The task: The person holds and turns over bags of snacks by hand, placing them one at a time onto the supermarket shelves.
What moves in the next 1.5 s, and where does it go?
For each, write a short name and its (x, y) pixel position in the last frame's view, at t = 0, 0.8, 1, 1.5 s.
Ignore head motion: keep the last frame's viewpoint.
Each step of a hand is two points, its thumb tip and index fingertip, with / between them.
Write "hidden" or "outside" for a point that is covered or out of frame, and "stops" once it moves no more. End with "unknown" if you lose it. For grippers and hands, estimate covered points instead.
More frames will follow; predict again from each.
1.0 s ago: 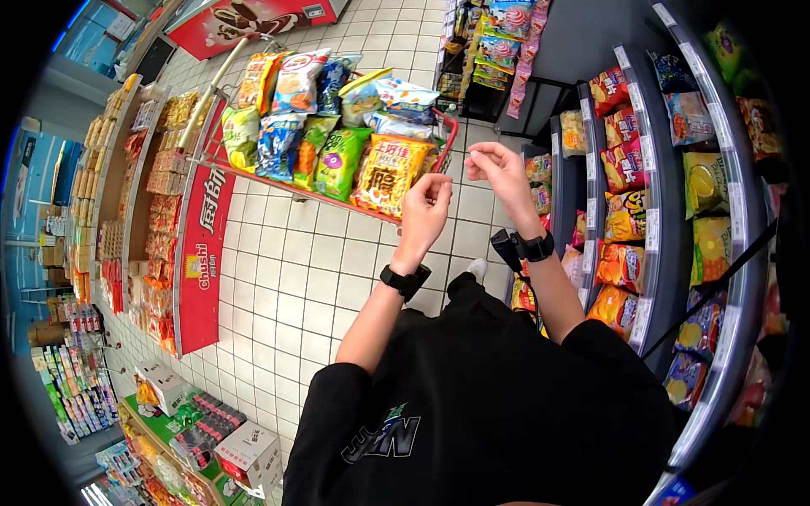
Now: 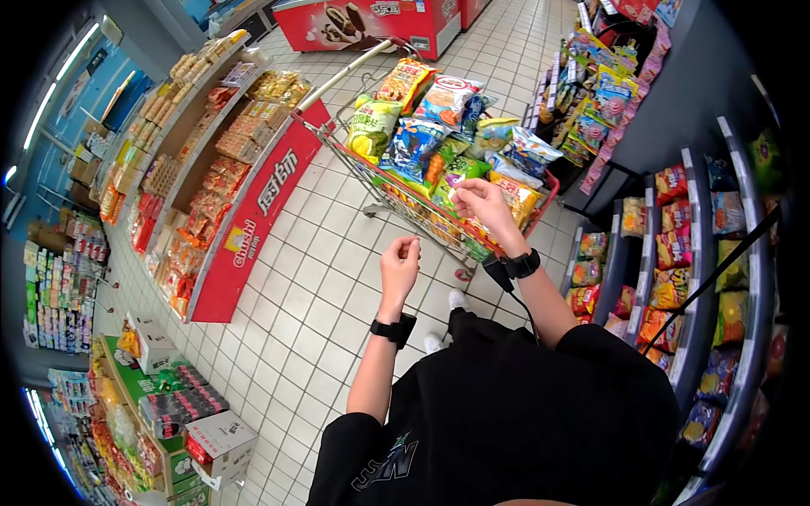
blue snack bag: (411, 148) (415, 147) (416, 150) (428, 165)
left hand: (417, 238)/(417, 236) (409, 154)/(389, 143) (403, 153)/(385, 142) (398, 153)/(395, 150)
right hand: (460, 185)/(455, 183) (437, 148)/(443, 155) (423, 148)/(431, 156) (415, 164)/(431, 168)

